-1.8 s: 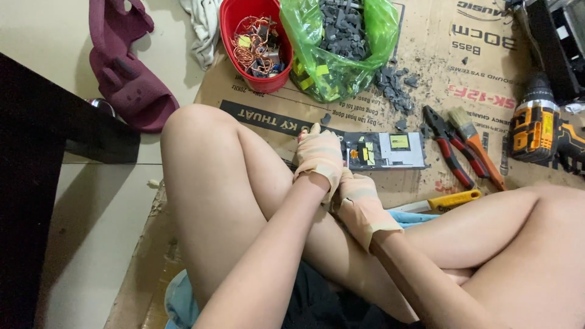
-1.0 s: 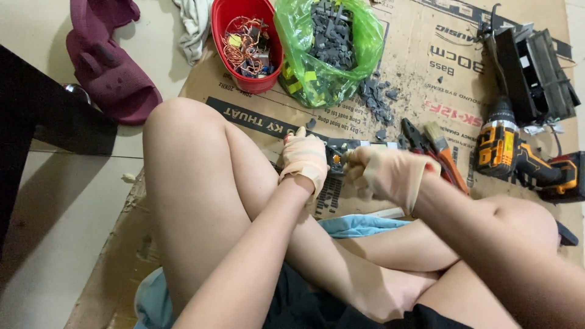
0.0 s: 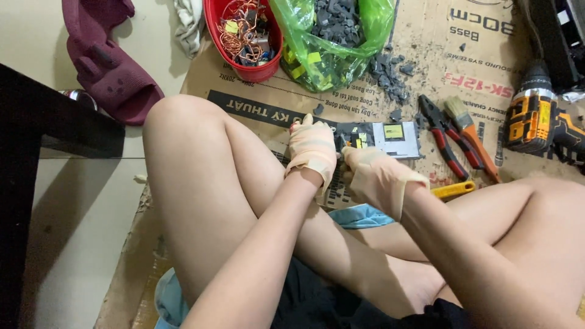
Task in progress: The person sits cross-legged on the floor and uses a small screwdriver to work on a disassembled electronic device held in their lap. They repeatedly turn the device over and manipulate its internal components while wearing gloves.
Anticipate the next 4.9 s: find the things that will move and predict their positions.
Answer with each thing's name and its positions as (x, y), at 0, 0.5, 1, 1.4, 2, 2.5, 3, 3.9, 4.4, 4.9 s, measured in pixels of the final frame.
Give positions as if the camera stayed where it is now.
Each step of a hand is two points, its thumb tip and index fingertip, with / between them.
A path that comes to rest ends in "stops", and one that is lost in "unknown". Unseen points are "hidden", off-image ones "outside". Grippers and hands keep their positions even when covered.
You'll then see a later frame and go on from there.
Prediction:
small flathead screwdriver: (347, 154) (354, 152) (357, 148) (365, 169) (364, 172) (377, 150) (368, 181) (361, 180) (357, 175) (350, 176)
gray electronic module with yellow components: (363, 142) (364, 137) (364, 134) (376, 131) (371, 133) (376, 132) (371, 139) (369, 136) stops
left hand: (335, 157)/(317, 126) (327, 128)/(310, 128) (334, 133)/(338, 116) (331, 86)/(340, 87) (316, 125)/(310, 120) (327, 160)/(321, 92) (333, 160)/(318, 119) (338, 165)/(325, 124) stops
right hand: (346, 165)/(350, 179) (362, 170)/(367, 170) (359, 147)/(366, 161) (363, 169)/(359, 190) (362, 174)/(361, 185) (378, 149)/(377, 158) (367, 179)/(367, 191) (357, 176)/(363, 188) (353, 176)/(362, 187) (342, 179)/(350, 192)

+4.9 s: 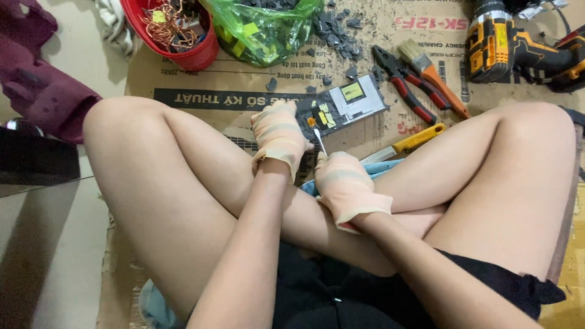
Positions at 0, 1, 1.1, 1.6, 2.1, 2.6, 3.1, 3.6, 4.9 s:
small flathead screwdriver: (324, 155) (323, 140) (332, 137) (359, 136) (348, 136) (351, 136) (334, 146) (333, 136) (337, 133)
gray electronic module with yellow components: (334, 109) (335, 108) (346, 107) (338, 110) (334, 108) stops
left hand: (308, 145)/(293, 107) (304, 145)/(295, 113) (304, 144)/(293, 113) (311, 146)/(296, 118) (314, 146)/(299, 118) unknown
right hand: (314, 161)/(328, 171) (316, 142)/(331, 159) (321, 138)/(336, 156) (353, 133)/(363, 152) (349, 145)/(357, 152) (343, 138)/(357, 143) (329, 154)/(330, 146) (333, 139)/(335, 136) (338, 131)/(338, 144)

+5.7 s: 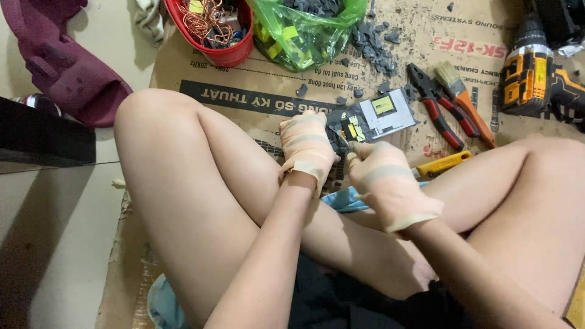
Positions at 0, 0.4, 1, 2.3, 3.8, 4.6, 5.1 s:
small flathead screwdriver: (352, 156) (355, 152) (364, 154) (352, 146) (363, 141) (381, 132) (390, 150)
left hand: (334, 167)/(322, 127) (321, 158)/(319, 124) (326, 161)/(319, 123) (329, 158)/(318, 121) (332, 160)/(318, 121) unknown
right hand: (344, 156)/(340, 156) (359, 153)/(353, 161) (365, 154)/(363, 160) (351, 152)/(352, 140) (379, 164)/(361, 141) (379, 134)/(376, 119) (392, 158)/(389, 155)

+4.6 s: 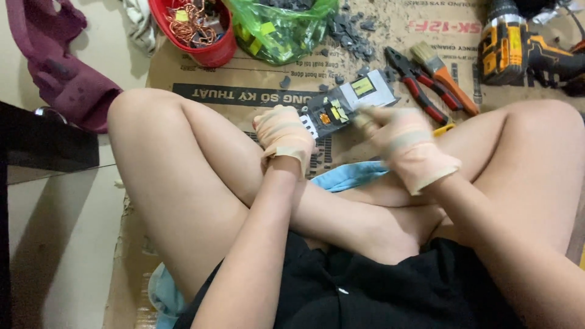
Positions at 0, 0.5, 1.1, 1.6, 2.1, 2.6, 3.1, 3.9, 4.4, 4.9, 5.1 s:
small flathead screwdriver: (364, 122) (374, 137) (359, 158) (366, 129) (350, 137) (354, 122) (340, 126) (336, 127) (336, 137) (341, 128) (337, 128)
right hand: (361, 122)/(359, 110) (376, 143)/(375, 143) (359, 159)/(359, 169) (365, 128)/(369, 123) (347, 135)/(353, 140) (353, 131)/(359, 129) (339, 121)/(350, 131) (350, 146)/(358, 138) (333, 146)/(345, 150) (339, 129)/(359, 140) (339, 129)/(346, 135)

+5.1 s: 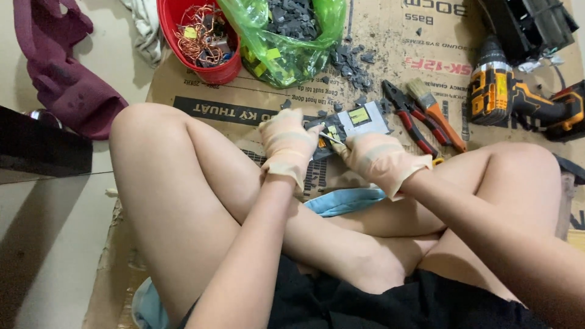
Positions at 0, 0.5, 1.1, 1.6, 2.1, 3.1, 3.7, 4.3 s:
small flathead screwdriver: (338, 145) (339, 149) (339, 150) (338, 149) (331, 138) (342, 143) (358, 148) (353, 148)
gray electronic module with yellow components: (342, 129) (347, 125) (347, 122) (341, 122) (345, 118) (348, 119) (345, 122) (349, 120)
dark gray potting fragment: hidden hidden hidden hidden hidden hidden (307, 95) (333, 91)
left hand: (317, 127)/(303, 124) (325, 122)/(311, 126) (326, 119)/(309, 126) (321, 116)/(307, 122) (307, 112)/(310, 121) (321, 115)/(311, 122) (314, 89)/(299, 62) (331, 152)/(303, 136)
right hand: (340, 146)/(346, 152) (337, 149)/(347, 157) (334, 152)/(342, 165) (338, 156)/(343, 168) (330, 144)/(349, 151) (340, 134)/(351, 150) (350, 149)/(357, 149) (352, 147)/(355, 159)

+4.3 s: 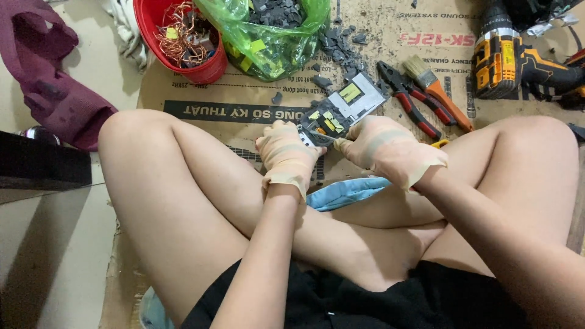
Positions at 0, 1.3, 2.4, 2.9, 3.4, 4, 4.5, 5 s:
small flathead screwdriver: (342, 143) (332, 150) (339, 122) (362, 101) (367, 139) (358, 145) (332, 146) (335, 135)
left hand: (322, 148)/(292, 133) (318, 153)/(295, 135) (319, 153)/(294, 133) (314, 134)/(294, 127) (284, 115)/(262, 100) (300, 110)/(297, 114) (313, 143)/(297, 136) (319, 142)/(297, 133)
right hand: (341, 142)/(346, 154) (330, 147)/(339, 154) (341, 119)/(340, 136) (350, 99)/(361, 119) (365, 140)/(368, 156) (357, 146)/(359, 154) (332, 144)/(334, 145) (334, 137)/(345, 137)

